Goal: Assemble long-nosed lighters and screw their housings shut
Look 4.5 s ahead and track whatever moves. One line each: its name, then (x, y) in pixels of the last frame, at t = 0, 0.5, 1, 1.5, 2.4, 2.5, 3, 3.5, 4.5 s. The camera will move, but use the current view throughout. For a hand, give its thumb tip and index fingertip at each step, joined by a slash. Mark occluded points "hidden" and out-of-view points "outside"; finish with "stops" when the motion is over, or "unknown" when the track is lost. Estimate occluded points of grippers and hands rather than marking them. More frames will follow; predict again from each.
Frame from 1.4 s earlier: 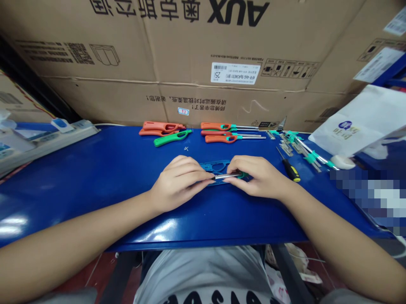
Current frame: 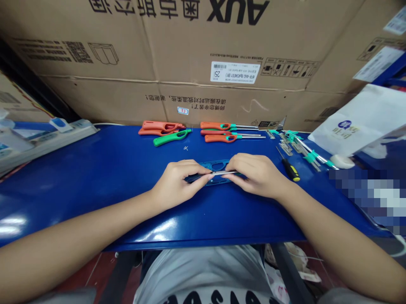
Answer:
metal lighter nozzle tube with teal collar and wired igniter: (226, 173) (228, 170) (227, 175) (227, 175) (218, 180) (219, 181) (226, 185) (239, 163) (240, 170)
left hand: (212, 177)/(214, 176) (212, 174)/(212, 176) (216, 177)/(213, 185) (213, 182)/(216, 179) (216, 176)/(217, 190) (214, 171)/(218, 192) (219, 188)/(222, 197) (210, 170)/(211, 183) (207, 174)/(213, 174)
right hand: (226, 176)/(228, 174) (229, 172)/(231, 173) (227, 176)/(228, 176) (226, 177)/(227, 176) (223, 180)/(224, 182) (223, 181)/(226, 185) (219, 192)/(235, 189) (235, 165)/(252, 170) (231, 174)/(250, 176)

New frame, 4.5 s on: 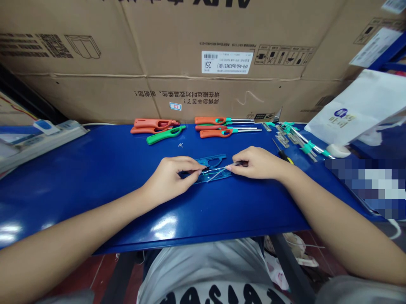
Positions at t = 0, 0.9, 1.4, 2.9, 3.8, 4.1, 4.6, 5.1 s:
metal lighter nozzle tube with teal collar and wired igniter: (236, 165) (236, 165) (235, 170) (236, 171) (236, 175) (238, 174) (235, 175) (235, 176)
right hand: (227, 169)/(246, 170) (226, 168)/(244, 172) (227, 174)/(246, 175) (227, 172)/(234, 171) (225, 178)/(232, 178) (226, 176)/(228, 175) (222, 182)/(218, 178) (220, 182)/(216, 179)

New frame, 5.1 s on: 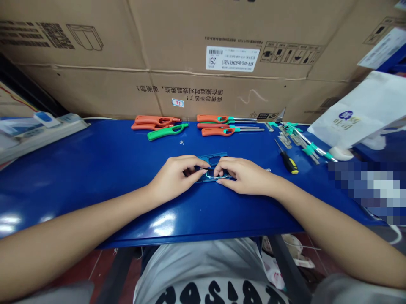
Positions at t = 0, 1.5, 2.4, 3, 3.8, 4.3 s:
left hand: (205, 171)/(211, 169) (202, 174)/(208, 172) (209, 179)/(214, 173) (206, 181)/(212, 170) (204, 180)/(209, 175) (203, 189)/(207, 177)
right hand: (220, 181)/(216, 178) (233, 188)/(222, 184) (219, 179)/(215, 176) (218, 179)/(210, 181) (217, 177)/(209, 179) (218, 175)/(219, 176)

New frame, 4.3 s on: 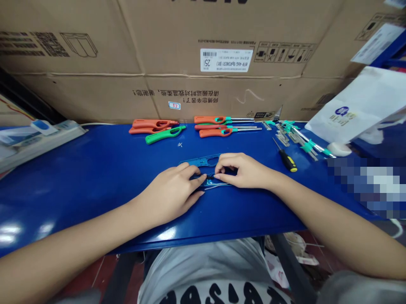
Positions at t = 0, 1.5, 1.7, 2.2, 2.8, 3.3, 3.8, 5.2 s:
metal lighter nozzle tube with teal collar and wired igniter: (233, 179) (235, 183) (242, 181) (235, 183) (234, 184) (236, 184) stops
left hand: (203, 190)/(206, 179) (204, 187)/(212, 185) (203, 187)/(211, 186) (206, 190)/(210, 189) (208, 192)/(212, 192) stops
right hand: (217, 177)/(218, 177) (224, 192)/(222, 195) (233, 193)/(231, 196) (221, 189)/(221, 187) (223, 190)/(225, 190) (219, 191)/(228, 189) (220, 193)/(228, 187) (222, 191)/(230, 186)

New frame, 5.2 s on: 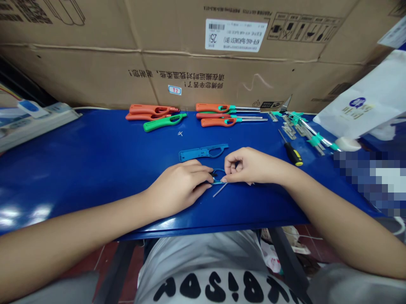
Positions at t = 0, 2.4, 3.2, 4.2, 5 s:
small teal plastic trigger: hidden hidden hidden (228, 142) (215, 164)
left hand: (211, 184)/(214, 184) (207, 180)/(215, 174) (206, 180)/(214, 173) (212, 175)/(215, 165) (209, 169)/(211, 169)
right hand: (223, 183)/(232, 178) (309, 137)/(307, 136) (288, 126)/(287, 123) (228, 141)/(228, 147) (223, 170)/(225, 172)

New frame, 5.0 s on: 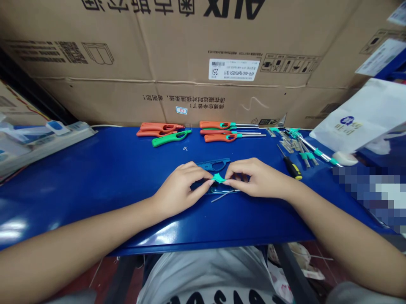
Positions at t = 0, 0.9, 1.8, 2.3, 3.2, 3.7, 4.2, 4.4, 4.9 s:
small teal plastic trigger: (218, 178) (218, 187) (218, 190) (220, 187) stops
left hand: (213, 183)/(215, 183) (211, 194)/(215, 188) (212, 197)/(218, 182) (214, 194)/(219, 187) (215, 195)/(220, 187) (216, 196)/(221, 187) (215, 195)/(222, 188) (215, 195)/(221, 187) (213, 196)/(220, 195)
right hand: (226, 184)/(228, 185) (231, 189)/(230, 196) (229, 193)/(232, 199) (224, 191)/(231, 189) (229, 192)/(229, 194) (233, 194)/(230, 195) (231, 192)/(232, 197) (233, 192)/(230, 195) (232, 190)/(230, 195)

